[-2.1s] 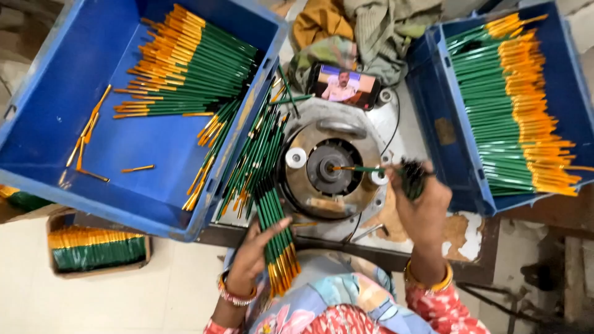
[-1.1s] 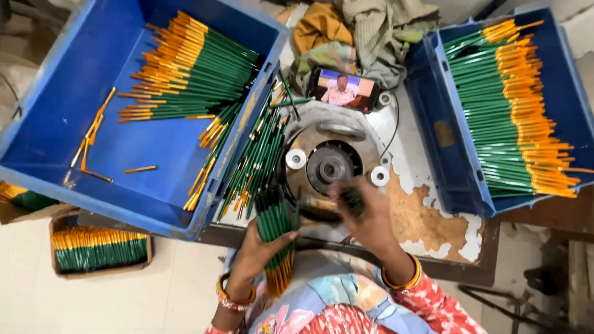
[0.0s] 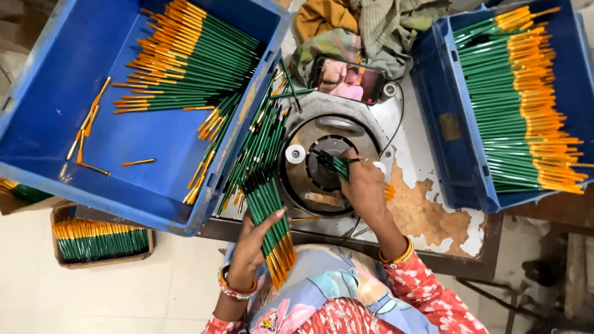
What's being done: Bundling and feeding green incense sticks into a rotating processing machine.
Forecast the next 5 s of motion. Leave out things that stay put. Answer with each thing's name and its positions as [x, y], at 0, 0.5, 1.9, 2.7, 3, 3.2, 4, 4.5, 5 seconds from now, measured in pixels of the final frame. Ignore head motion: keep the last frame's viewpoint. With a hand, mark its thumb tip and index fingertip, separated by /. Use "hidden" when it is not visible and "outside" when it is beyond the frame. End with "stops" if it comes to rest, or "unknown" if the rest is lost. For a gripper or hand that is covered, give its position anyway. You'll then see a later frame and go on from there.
large bundle of green brushes with orange tips: [270, 227] [282, 230] [284, 228] [286, 231] [275, 226] [277, 227] [248, 210] [286, 220] [152, 73]
small bundle of green brushes with orange tips: [347, 171] [352, 204] [356, 199] [380, 188] [371, 180] [354, 174] [379, 182] [533, 163] hidden
left hand: [279, 214]/[277, 204] [302, 233]/[300, 215] [303, 228]/[299, 214] [307, 232]/[308, 224] [288, 213]/[285, 201] [292, 219]/[284, 199] [261, 214]/[253, 194] [301, 205]/[293, 192] [176, 79]/[133, 41]
right hand: [341, 174]/[345, 157] [335, 212]/[339, 193] [339, 204]/[346, 188] [363, 195]/[362, 185] [363, 185]/[370, 167] [349, 179]/[351, 154] [378, 189]/[377, 167] [496, 159]/[499, 140] [531, 159]/[532, 153]

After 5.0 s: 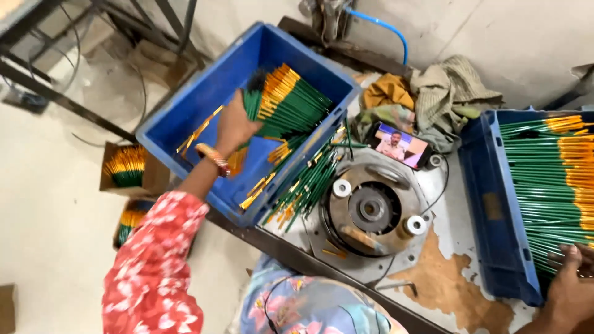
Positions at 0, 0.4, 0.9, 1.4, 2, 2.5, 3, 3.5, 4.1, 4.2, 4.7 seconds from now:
large bundle of green brushes with orange tips: [247, 116] [262, 119] [236, 137] [205, 144] [261, 126] [260, 110] [245, 127] [296, 200] [323, 276] [324, 264] [311, 266]
left hand: [261, 122]/[244, 96] [272, 124]/[296, 104] [273, 140]/[279, 129] [245, 150]/[249, 126] [279, 134]/[276, 104] [269, 91]/[250, 74] [238, 98]/[217, 93] [269, 202]/[294, 164] [332, 255]/[337, 223] [333, 253]/[336, 219] [329, 255]/[328, 229]
right hand: [566, 257]/[566, 251] [551, 255]/[555, 260] [541, 245]/[544, 250] [540, 236]/[542, 243] [543, 240]/[546, 242] [540, 248]/[543, 253] [550, 249]/[554, 254] [487, 220]/[496, 215] [312, 215]/[315, 210] [325, 203]/[331, 191] [374, 240]/[373, 240]

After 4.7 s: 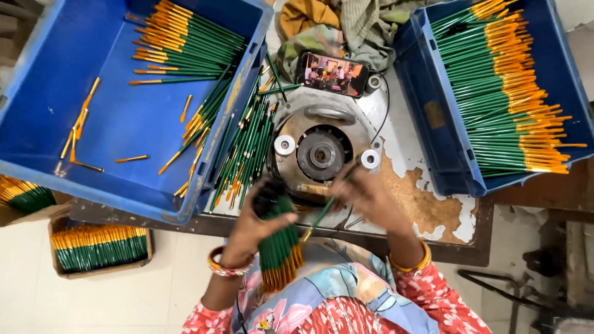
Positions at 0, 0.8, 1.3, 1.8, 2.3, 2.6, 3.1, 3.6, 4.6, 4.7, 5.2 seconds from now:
large bundle of green brushes with orange tips: [278, 237] [262, 241] [264, 243] [258, 238] [263, 242] [265, 240] [273, 239] [260, 241] [264, 238] [256, 240] [261, 242]
small bundle of green brushes with orange tips: [329, 204] [336, 158] [343, 182] [401, 156] [334, 160] [330, 160] [364, 182] [335, 159] [382, 163] [404, 163] [333, 161]
left hand: [293, 219]/[285, 189] [273, 218]/[265, 192] [278, 223]/[266, 190] [263, 206]/[253, 184] [269, 218]/[261, 193] [271, 218]/[262, 193] [293, 225]/[279, 193] [264, 215]/[254, 193] [278, 219]/[269, 192] [267, 213]/[260, 191] [270, 217]/[262, 194]
right hand: [338, 190]/[335, 188] [324, 160]/[331, 156] [340, 163]/[335, 164] [381, 148]/[382, 147] [333, 164]/[333, 155] [328, 164]/[328, 153] [356, 189]/[352, 173] [332, 166]/[331, 152] [365, 164]/[367, 158] [383, 159]/[385, 154] [328, 168]/[331, 156]

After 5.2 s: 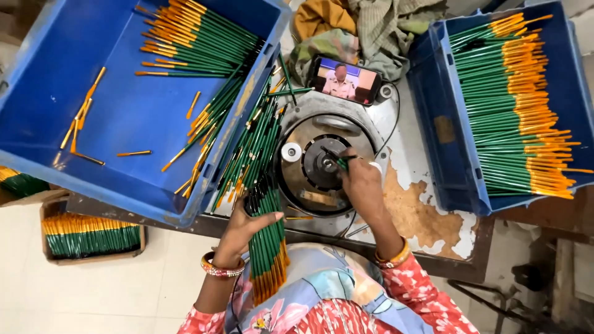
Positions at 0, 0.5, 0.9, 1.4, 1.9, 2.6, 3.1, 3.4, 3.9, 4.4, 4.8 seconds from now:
large bundle of green brushes with orange tips: [266, 241] [270, 243] [265, 235] [269, 243] [275, 245] [269, 234] [273, 240] [286, 243] [272, 237] stops
small bundle of green brushes with orange tips: [343, 163] [348, 194] [418, 173] [345, 165] [355, 196] [341, 163] [340, 166] [317, 212] [348, 166] [339, 161] [320, 189]
left hand: [277, 216]/[269, 193] [289, 220]/[273, 189] [280, 209]/[262, 179] [280, 218]/[271, 189] [294, 230]/[277, 194] [278, 215]/[268, 190] [285, 217]/[273, 191] [310, 235]/[304, 201] [284, 218]/[277, 193] [288, 213]/[279, 186] [291, 211]/[279, 180]
right hand: [338, 170]/[342, 159] [329, 191]/[331, 181] [396, 166]/[404, 162] [341, 173]/[346, 153] [346, 180]/[348, 175] [345, 174]/[345, 156] [337, 170]/[339, 158] [312, 223]/[317, 211] [346, 174]/[344, 156] [339, 165]/[341, 151] [308, 188]/[313, 170]

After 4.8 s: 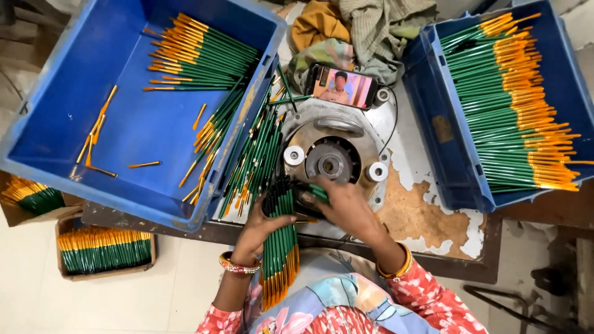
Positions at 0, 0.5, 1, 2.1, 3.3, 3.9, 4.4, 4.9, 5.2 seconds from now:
small bundle of green brushes with orange tips: [318, 193] [311, 214] [351, 172] [347, 209] [318, 216] [343, 173] [350, 187] [348, 175] [343, 173]
left hand: [292, 216]/[281, 187] [295, 229]/[293, 193] [275, 220]/[270, 208] [299, 230]/[288, 198] [300, 235]/[292, 200] [284, 222]/[273, 197] [293, 225]/[276, 194] [289, 222]/[271, 195] [283, 221]/[272, 198]
right hand: [306, 192]/[310, 175] [304, 225]/[309, 213] [353, 180]/[355, 166] [334, 212]/[336, 201] [313, 220]/[320, 206] [341, 178]/[341, 159] [329, 187]/[336, 175] [349, 181]/[350, 160] [339, 182]/[341, 162]

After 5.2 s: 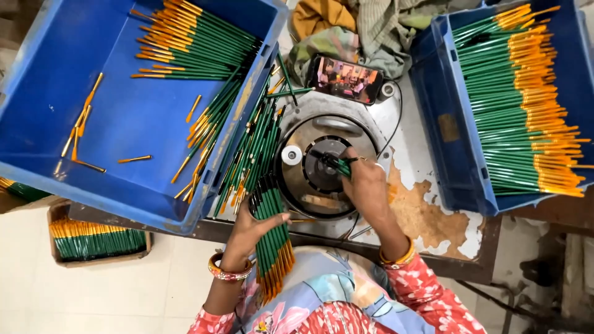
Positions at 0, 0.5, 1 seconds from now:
small bundle of green brushes with orange tips: [345, 168] [347, 193] [348, 171]
left hand: [282, 217]/[271, 192] [294, 220]/[278, 191] [277, 211]/[272, 199]
right hand: [341, 177]/[343, 156] [328, 194]/[327, 177] [348, 178]/[347, 154]

